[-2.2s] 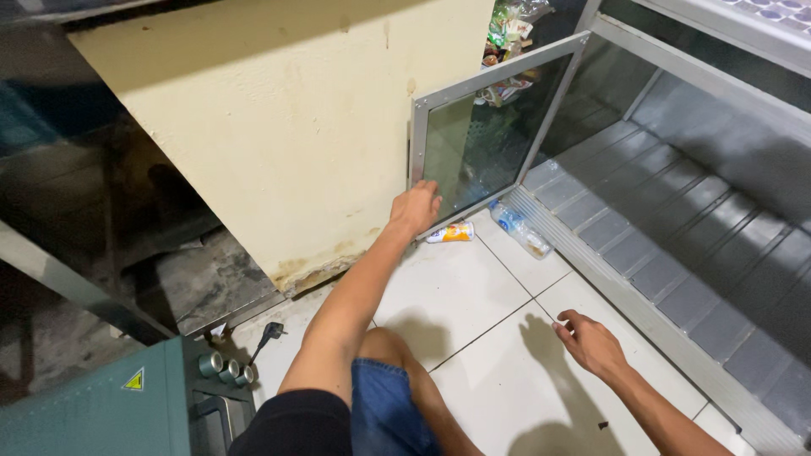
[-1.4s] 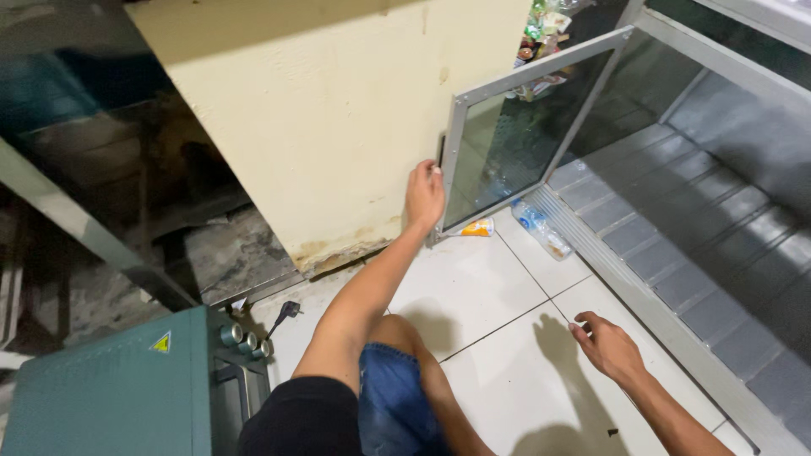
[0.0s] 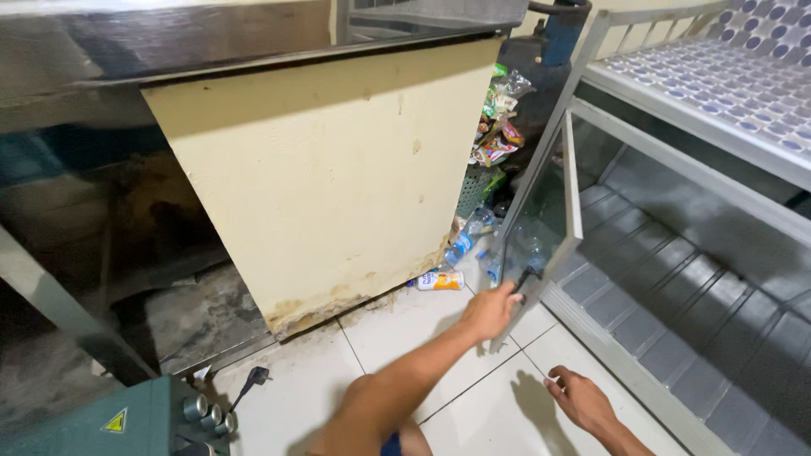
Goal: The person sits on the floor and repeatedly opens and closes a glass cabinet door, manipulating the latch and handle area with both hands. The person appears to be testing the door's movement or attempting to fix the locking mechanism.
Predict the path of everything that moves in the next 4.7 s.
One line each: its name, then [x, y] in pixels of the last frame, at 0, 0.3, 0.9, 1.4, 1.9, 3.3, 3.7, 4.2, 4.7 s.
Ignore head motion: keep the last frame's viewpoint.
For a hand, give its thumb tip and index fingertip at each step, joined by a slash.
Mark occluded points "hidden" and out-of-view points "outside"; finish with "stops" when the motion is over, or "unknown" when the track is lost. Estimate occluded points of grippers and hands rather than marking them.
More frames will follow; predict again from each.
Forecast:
aluminium-framed glass cabinet door: [539, 228] [552, 225] [570, 234] [597, 227] [617, 219] [602, 220] stops
left hand: [517, 296]/[509, 295] [543, 301]/[533, 298] [579, 312]/[568, 310] [608, 313]/[595, 313] [654, 300]/[640, 297] outside/[674, 455] outside outside outside
right hand: [549, 381]/[553, 377] [549, 376]/[554, 373] [549, 362]/[555, 353] [556, 391]/[555, 383] [555, 389]/[552, 374] outside outside outside outside

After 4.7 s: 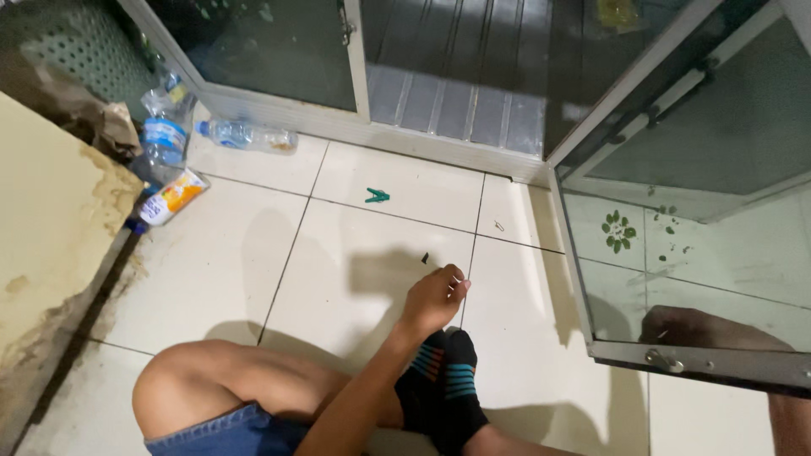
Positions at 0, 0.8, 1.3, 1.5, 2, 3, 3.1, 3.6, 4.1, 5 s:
aluminium-framed glass cabinet door with lock and keys: [697, 196] [572, 195] [518, 169] [516, 156] [514, 129] [551, 52] [557, 49] [549, 37] [550, 41] [541, 29]
left hand: [467, 282]/[459, 283] [411, 272]/[410, 267] [394, 265]/[392, 257] [396, 259]/[393, 248] [391, 242]/[385, 218] [392, 235]/[390, 217] [392, 232]/[390, 214] [389, 230]/[387, 215] [382, 238]/[379, 224] [392, 240]/[389, 227]
right hand: [610, 349]/[618, 345] [516, 330]/[518, 328] [441, 279]/[458, 290] [430, 262]/[446, 282] [412, 214]/[415, 228] [386, 110]/[392, 131] [388, 102]/[391, 121] [388, 81]/[382, 109] [390, 76]/[388, 101] [376, 84]/[395, 105]

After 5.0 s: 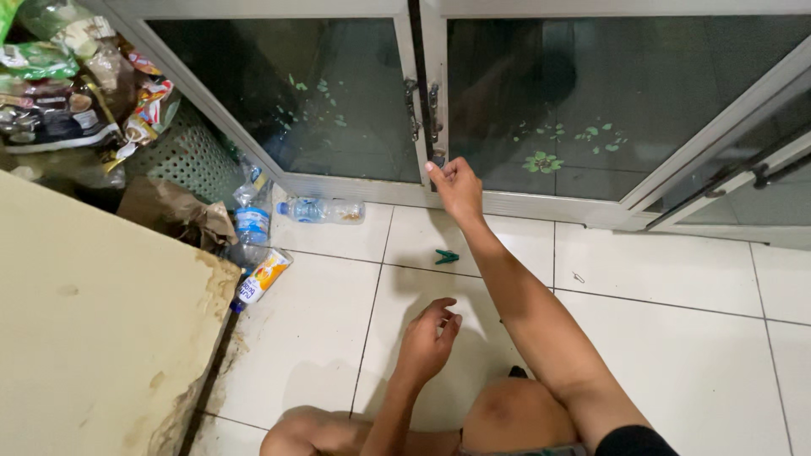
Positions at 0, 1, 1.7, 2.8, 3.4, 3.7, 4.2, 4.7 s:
aluminium-framed glass cabinet door with lock and keys: [583, 108] [543, 120] [543, 120] [543, 120] [543, 120] [543, 120] [543, 120] [555, 102]
left hand: [457, 316]/[453, 301] [452, 330]/[449, 311] [449, 333]/[445, 316] [449, 335]/[446, 316] [449, 334]/[446, 316] [448, 336]/[445, 317] [430, 315]/[427, 298] [428, 325]/[424, 308]
right hand: [427, 165]/[447, 179] [428, 191]/[444, 193] [427, 198]/[439, 199] [426, 201]/[436, 204] [427, 202]/[438, 204] [429, 202]/[439, 203] [432, 176]/[440, 159] [422, 152]/[437, 152]

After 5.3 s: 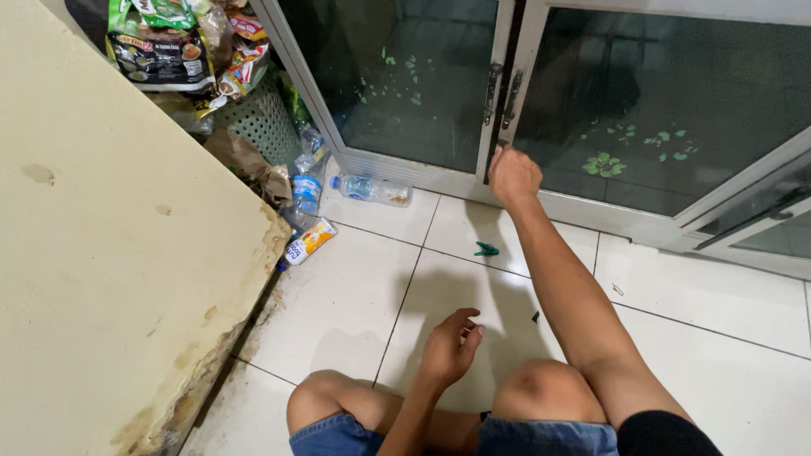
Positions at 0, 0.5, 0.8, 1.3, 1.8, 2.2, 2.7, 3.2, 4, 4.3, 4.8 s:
aluminium-framed glass cabinet door with lock and keys: [649, 111] [660, 111] [666, 125] [655, 166] [662, 207] [691, 224] [690, 233] [719, 249] [747, 267] [744, 286] [798, 289]
left hand: [480, 327]/[475, 311] [486, 331]/[482, 315] [503, 331]/[498, 314] [486, 311]/[484, 292] [501, 335]/[502, 308] [523, 346]/[518, 322] [573, 357]/[577, 334] [598, 372]/[614, 343] [607, 382]/[633, 340] [601, 390]/[635, 349] [602, 393]/[635, 348]
right hand: [499, 150]/[503, 160] [500, 157]/[505, 171] [494, 182]/[501, 192] [509, 262]/[518, 264] [544, 328]/[553, 327] [586, 363]/[593, 352] [619, 365]/[619, 343] [764, 339]/[749, 320] [752, 337]/[767, 327] [765, 336]/[756, 327] outside

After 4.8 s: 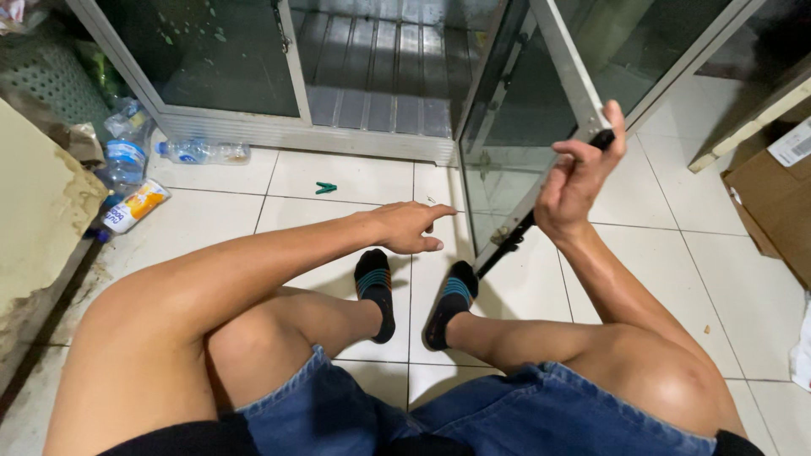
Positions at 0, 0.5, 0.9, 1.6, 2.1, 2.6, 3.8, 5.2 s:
aluminium-framed glass cabinet door with lock and keys: [526, 124] [549, 127] [568, 124] [577, 121] [579, 109] [582, 113] [552, 124] [492, 96]
left hand: [438, 246]/[455, 208] [433, 256]/[443, 219] [428, 254]/[436, 217] [424, 250]/[432, 214] [422, 248]/[432, 212] [421, 244]/[429, 210] [427, 247]/[435, 212] [418, 245]/[424, 209]
right hand: [571, 163]/[558, 148] [607, 160]/[611, 143] [641, 158]/[658, 136] [656, 157]/[685, 128] [652, 153]/[686, 125] [648, 153]/[686, 125] [582, 162]/[616, 133] [456, 148]/[483, 119]

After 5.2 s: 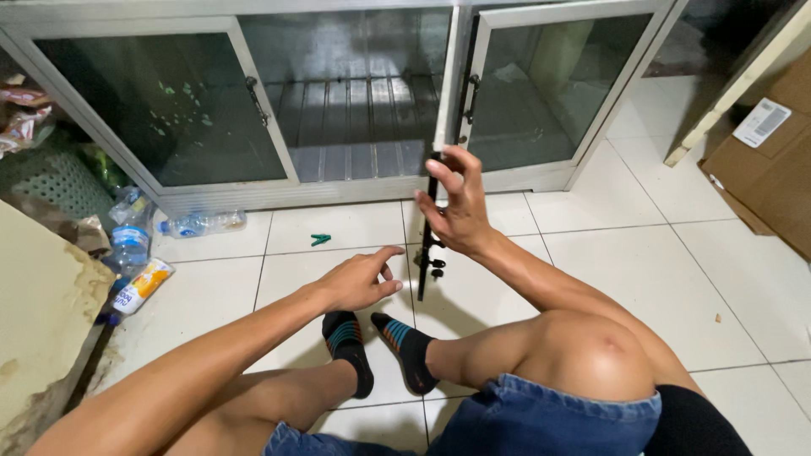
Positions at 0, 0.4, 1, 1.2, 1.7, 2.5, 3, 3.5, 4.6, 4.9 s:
aluminium-framed glass cabinet door with lock and keys: [441, 142] [434, 141] [431, 144] [432, 144] [431, 143] [427, 145] [415, 142] [403, 144] stops
left hand: [399, 287]/[402, 251] [398, 286]/[401, 250] [399, 287]/[401, 253] [400, 287]/[401, 251] [400, 288]/[401, 252] [403, 287]/[402, 251] [394, 282]/[387, 249] [378, 265]/[364, 243] [373, 260]/[359, 241] [373, 260]/[359, 242]
right hand: [419, 192]/[433, 164] [399, 191]/[406, 163] [397, 191]/[404, 163] [397, 191]/[404, 162] [394, 192]/[400, 164] [392, 193]/[398, 165] [371, 199]/[377, 162] [370, 219]/[357, 192] [385, 227]/[370, 207] [387, 227]/[370, 207]

